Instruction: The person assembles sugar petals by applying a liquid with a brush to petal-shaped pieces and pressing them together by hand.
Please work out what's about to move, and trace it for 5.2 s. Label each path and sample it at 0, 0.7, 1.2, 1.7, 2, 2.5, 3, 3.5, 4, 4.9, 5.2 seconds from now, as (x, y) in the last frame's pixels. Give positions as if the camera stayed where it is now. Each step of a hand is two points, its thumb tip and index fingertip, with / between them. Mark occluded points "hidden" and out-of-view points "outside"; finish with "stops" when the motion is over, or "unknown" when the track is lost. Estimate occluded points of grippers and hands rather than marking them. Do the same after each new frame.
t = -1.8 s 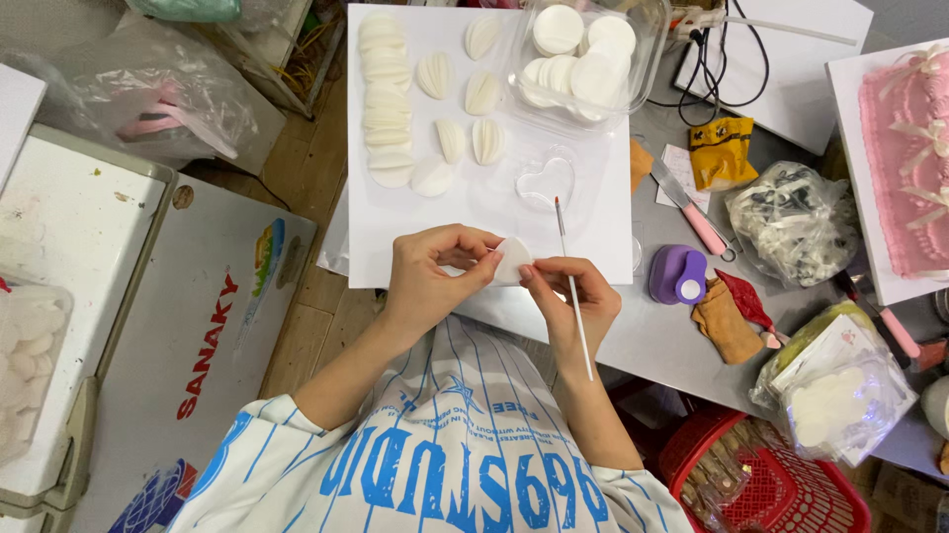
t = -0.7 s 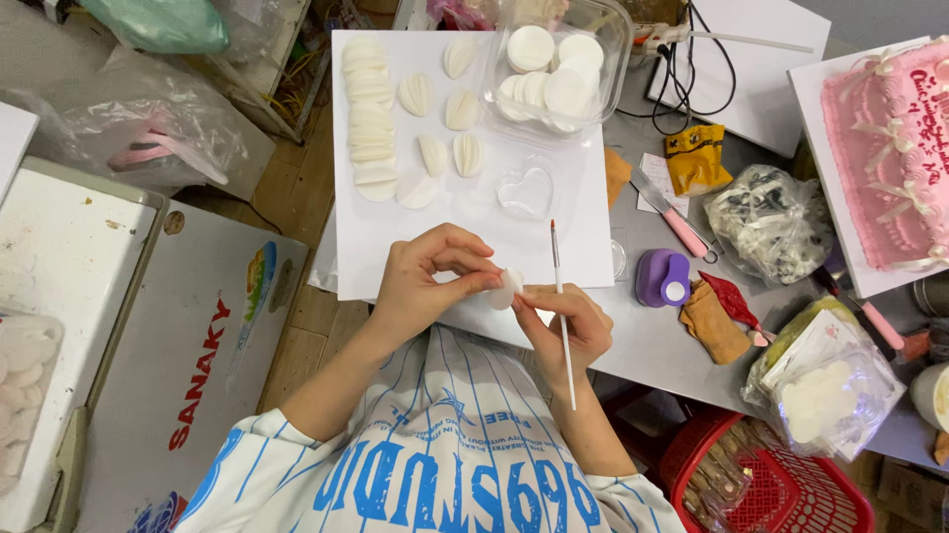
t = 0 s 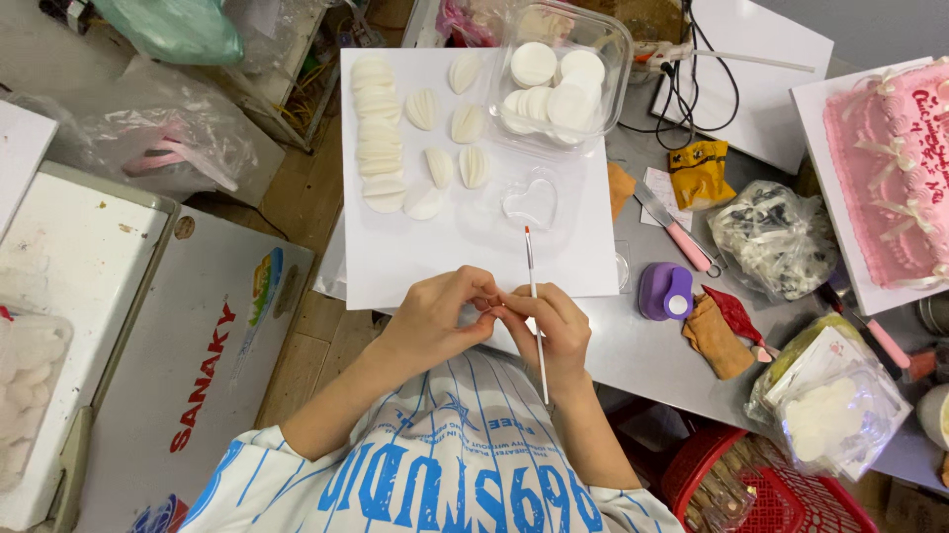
thin white paintbrush: (537, 315) (541, 269) (531, 273) (522, 289) (549, 287) (535, 294) (532, 297) (557, 303) (557, 300) (541, 319) (524, 308)
layered white sugar petal: (495, 306) (495, 254) (497, 243) stops
folded white sugar petal: (423, 201) (423, 201) (422, 198) (481, 282) (502, 269) (495, 290) (506, 312) (512, 293) (508, 305) (506, 303) (490, 290)
folded white sugar petal: (384, 197) hidden hidden (372, 188) (414, 250) (487, 287) hidden hidden hidden hidden hidden
left hand: (494, 314)/(490, 287) (403, 218)/(382, 214) (401, 206)/(387, 207) (393, 223)/(376, 205) (406, 244)/(398, 235) (483, 281)/(487, 251) (473, 300)/(501, 274) (496, 338)/(494, 326) (490, 324)/(475, 297) (486, 315)/(502, 288) (472, 296)/(483, 277)
right hand: (495, 306)/(506, 295) (508, 249)/(515, 250) (500, 253)/(506, 259) (486, 278)/(487, 264) (510, 269)/(516, 264) (499, 297)/(506, 284) (543, 304)/(517, 304) (522, 300)/(530, 288) (523, 301)/(528, 290) (496, 310)/(510, 304) (485, 308)/(497, 293)

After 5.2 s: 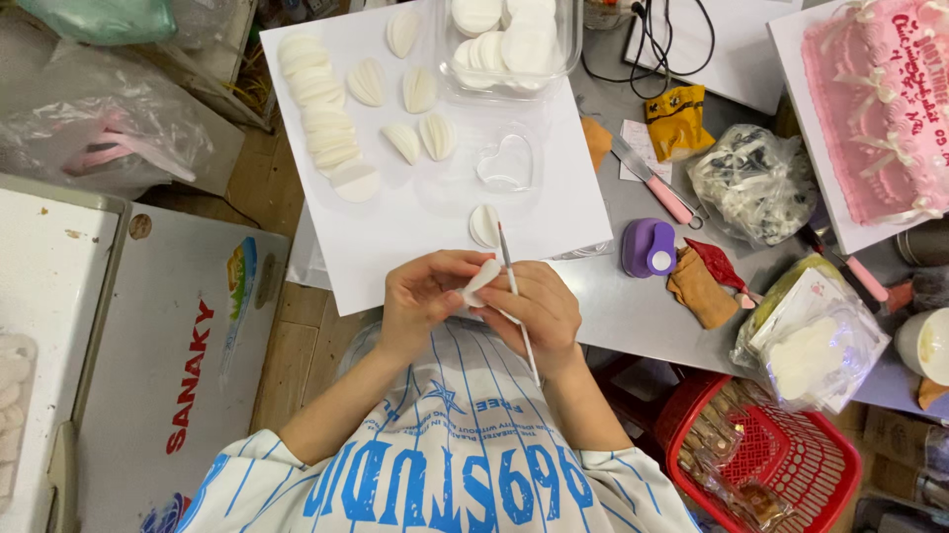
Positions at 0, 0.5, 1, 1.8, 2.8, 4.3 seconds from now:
thin white paintbrush: (519, 305) (568, 156) (635, 274) (588, 322) (540, 289) (561, 319)
layered white sugar petal: (485, 225) (485, 225) (485, 225) (485, 225) (479, 260) (498, 286)
folded white sugar petal: (480, 283) (444, 279) (466, 280) (467, 287) (459, 287) (497, 290)
left hand: (463, 295)/(472, 273) (423, 289)/(436, 272) (434, 277)/(463, 265) (436, 282)/(468, 272) (424, 304)/(453, 273) (478, 317)/(485, 280)
right hand: (478, 307)/(489, 293) (537, 155)/(541, 160) (603, 275)/(574, 267) (517, 314)/(524, 289) (495, 277)/(501, 266) (510, 294)/(512, 297)

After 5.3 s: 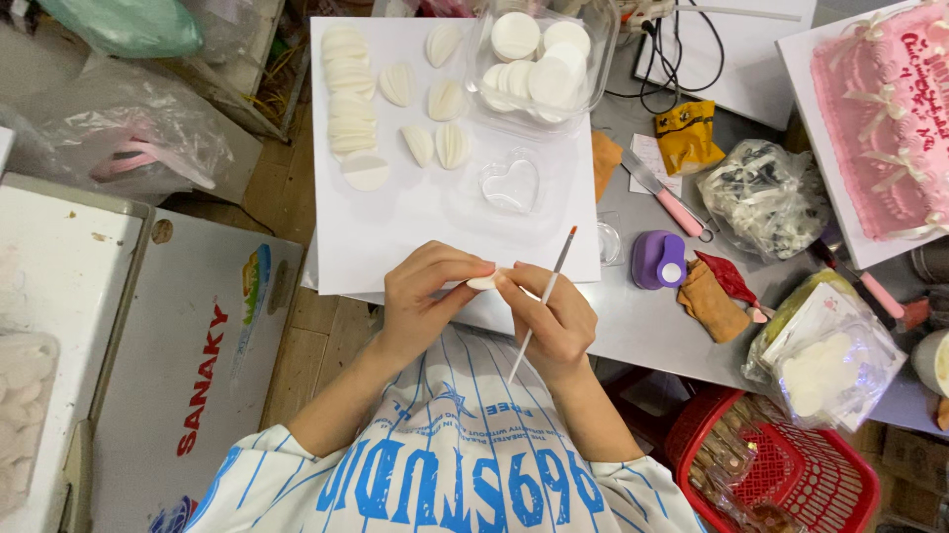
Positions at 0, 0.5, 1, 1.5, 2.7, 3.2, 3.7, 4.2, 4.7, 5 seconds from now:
thin white paintbrush: (541, 305) (539, 289) (514, 280) (507, 286) (604, 270) (512, 304) (491, 335) (479, 278) (519, 284) (523, 284)
layered white sugar petal: (483, 281) (479, 270) (465, 256) (465, 250) (424, 235) (431, 265) (431, 266) (427, 303) (478, 287) (481, 283)
left hand: (485, 283)/(490, 265) (468, 267)/(465, 257) (448, 256)/(454, 242) (449, 241)/(459, 227) (413, 225)/(424, 211) (420, 249)/(439, 237) (419, 249)/(434, 236) (422, 283)/(441, 263) (377, 147)/(379, 112) (375, 141)/(379, 116)
right hand: (506, 281)/(501, 274) (492, 277)/(497, 269) (474, 262)/(484, 257) (471, 263)/(484, 252) (597, 247)/(577, 243) (528, 324)/(501, 290) (504, 350)/(477, 326) (423, 301)/(435, 269) (485, 288)/(498, 284) (491, 282)/(500, 277)

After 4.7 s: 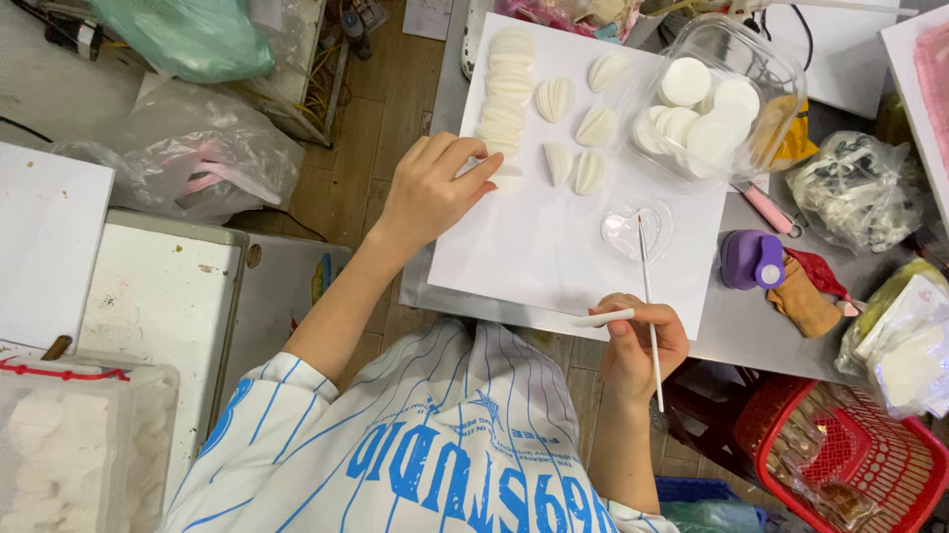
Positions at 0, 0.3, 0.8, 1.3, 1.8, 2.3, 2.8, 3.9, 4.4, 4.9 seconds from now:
thin white paintbrush: (649, 312) (646, 309) (622, 298) (631, 301) (627, 294) (622, 303) (613, 292) (633, 303) (651, 310) (649, 310)
layered white sugar petal: (603, 317) (598, 309) (573, 296) (570, 277) (571, 269) (566, 273) (560, 273) (587, 310) (597, 313) (593, 301)
folded white sugar petal: (506, 178) (506, 178) (500, 177) (563, 266) (575, 265) hidden hidden hidden hidden hidden
left hand: (491, 189)/(499, 159) (487, 183)/(495, 161) (488, 186)/(481, 185) (550, 270)/(544, 273) (557, 275)/(549, 277) (558, 276)/(556, 253) (563, 275)/(564, 263) (591, 338)/(596, 289) (581, 290)/(600, 275) (590, 338)/(603, 272)
right hand: (615, 319)/(625, 313) (612, 309)/(619, 303) (589, 296)/(595, 292) (585, 285)/(595, 280) (582, 273)/(592, 269) (574, 286)/(588, 288) (563, 287)/(576, 274) (594, 310)/(603, 298) (603, 316)/(612, 300) (600, 321)/(625, 317)

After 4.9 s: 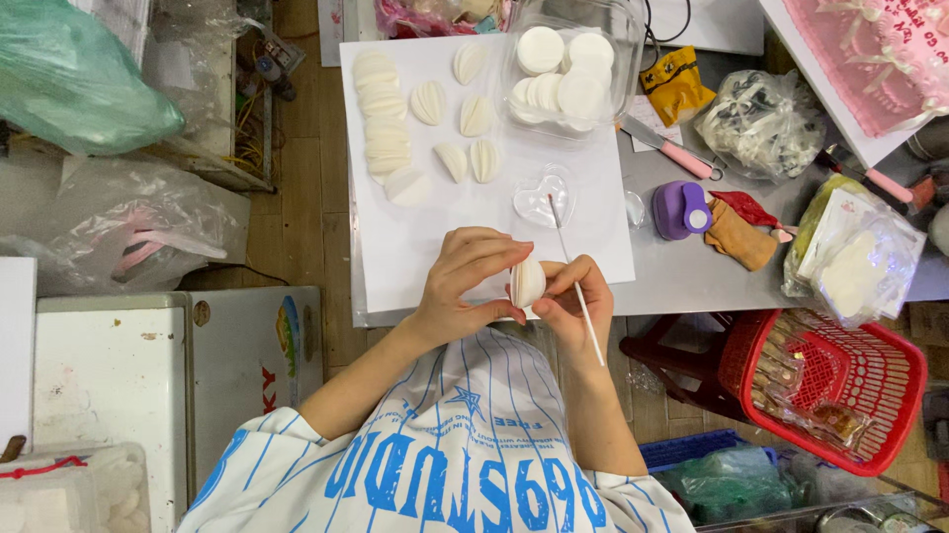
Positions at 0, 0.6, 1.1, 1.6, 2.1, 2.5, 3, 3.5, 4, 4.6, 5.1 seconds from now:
thin white paintbrush: (577, 280) (566, 284) (569, 283) (590, 294) (592, 295) (590, 293) (589, 298) (542, 281) (541, 279) (559, 276) (556, 280)
layered white sugar petal: (526, 283) (512, 272) (464, 201) (468, 79) (428, 98) stops
folded white sugar petal: (408, 187) (408, 187) (408, 187) (408, 187) (408, 187) (408, 187) (376, 205) (458, 293) (486, 293) (502, 274) (494, 285)
left hand: (528, 320)/(523, 253) (522, 300)/(499, 232) (482, 239)/(456, 157) (479, 102)/(470, 54) (397, 183)/(379, 176) (393, 196)/(373, 170) (389, 202)/(374, 203) (460, 283)/(461, 267) (468, 285)/(481, 274) (498, 310)/(495, 296) (487, 313)/(476, 273)
right hand: (533, 301)/(558, 292) (531, 316)/(548, 296) (537, 302)/(546, 295) (552, 287)/(557, 284) (557, 290)/(557, 288) (555, 288)/(556, 285) (551, 292)/(552, 289) (502, 292)/(501, 277) (518, 293)/(514, 285) (520, 282)/(529, 270) (517, 285)/(526, 275)

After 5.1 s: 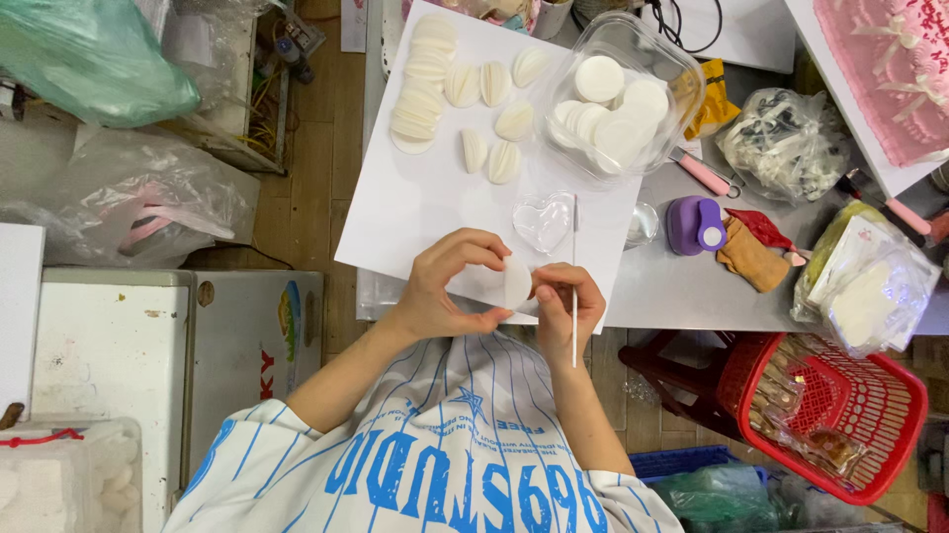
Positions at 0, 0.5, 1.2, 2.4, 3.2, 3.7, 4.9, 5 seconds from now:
thin white paintbrush: (574, 281) (563, 298) (651, 226) (665, 235) (629, 331) (642, 237) (624, 302) (601, 277)
folded white sugar petal: (516, 283) (515, 281) (478, 281) (471, 269) (511, 303) (507, 284) (510, 280) (516, 292)
left hand: (504, 311)/(496, 270) (495, 310)/(499, 279) (461, 296)/(473, 271) (440, 281)/(459, 264) (478, 304)/(497, 295) (495, 311)/(492, 247) (487, 300)/(519, 234) (494, 314)/(523, 258)
right hand: (534, 284)/(543, 274) (500, 299)/(510, 294) (622, 205)/(619, 214) (615, 211)/(621, 217) (573, 330)/(578, 314) (601, 217)/(609, 225) (610, 293)/(568, 271) (583, 292)/(568, 274)

